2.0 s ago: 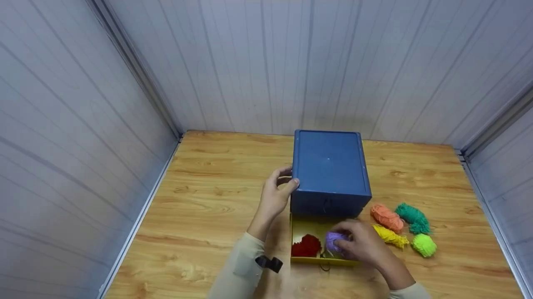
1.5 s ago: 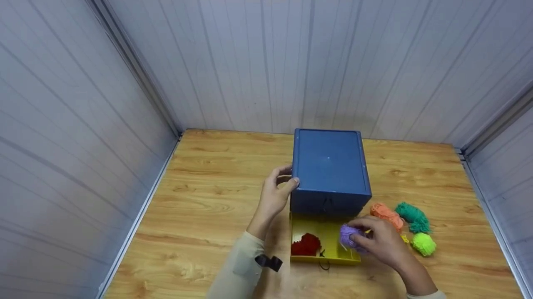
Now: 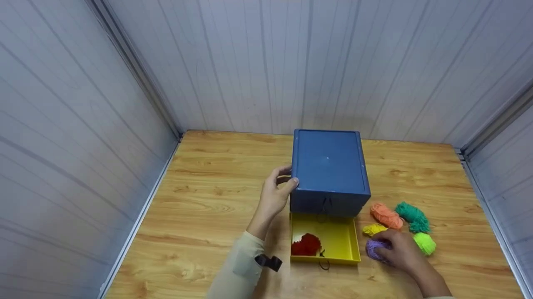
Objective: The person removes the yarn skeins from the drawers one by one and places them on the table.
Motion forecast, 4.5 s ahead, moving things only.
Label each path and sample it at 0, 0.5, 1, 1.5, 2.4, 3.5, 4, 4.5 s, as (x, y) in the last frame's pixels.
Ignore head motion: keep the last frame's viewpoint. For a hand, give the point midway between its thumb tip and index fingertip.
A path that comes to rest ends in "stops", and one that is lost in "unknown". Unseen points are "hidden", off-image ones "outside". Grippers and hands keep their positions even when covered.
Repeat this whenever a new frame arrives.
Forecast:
right hand: (371, 244) (369, 239) (356, 233) (335, 236) (308, 237) (306, 241) (309, 241) (315, 240)

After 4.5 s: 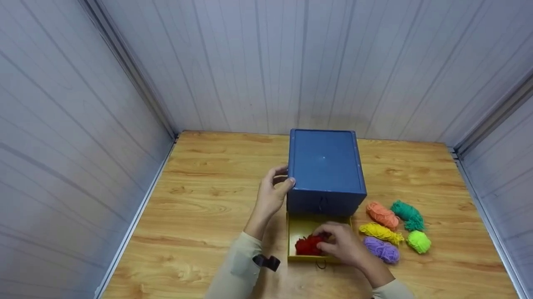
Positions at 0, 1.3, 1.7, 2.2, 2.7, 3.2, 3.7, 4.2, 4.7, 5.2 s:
red yarn skein: (311, 245) (366, 236) (388, 239) (409, 246) (416, 255) (416, 261) stops
right hand: (312, 240) (374, 232) (397, 235) (418, 242) (424, 252) (423, 256) (424, 250) (412, 242) (390, 243) (369, 250)

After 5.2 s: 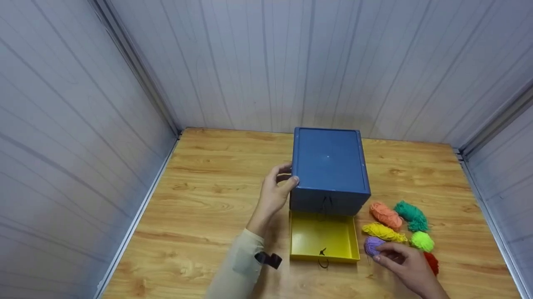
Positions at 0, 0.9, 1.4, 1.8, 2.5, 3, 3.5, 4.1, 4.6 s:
yellow plastic drawer: (324, 237) (324, 237) (324, 237) (324, 237) (324, 236) (324, 234) (323, 228) (321, 225) (321, 222)
right hand: (372, 250) (349, 262) (338, 272) (328, 273) (319, 270) (319, 265) (318, 253) (317, 244) (316, 235)

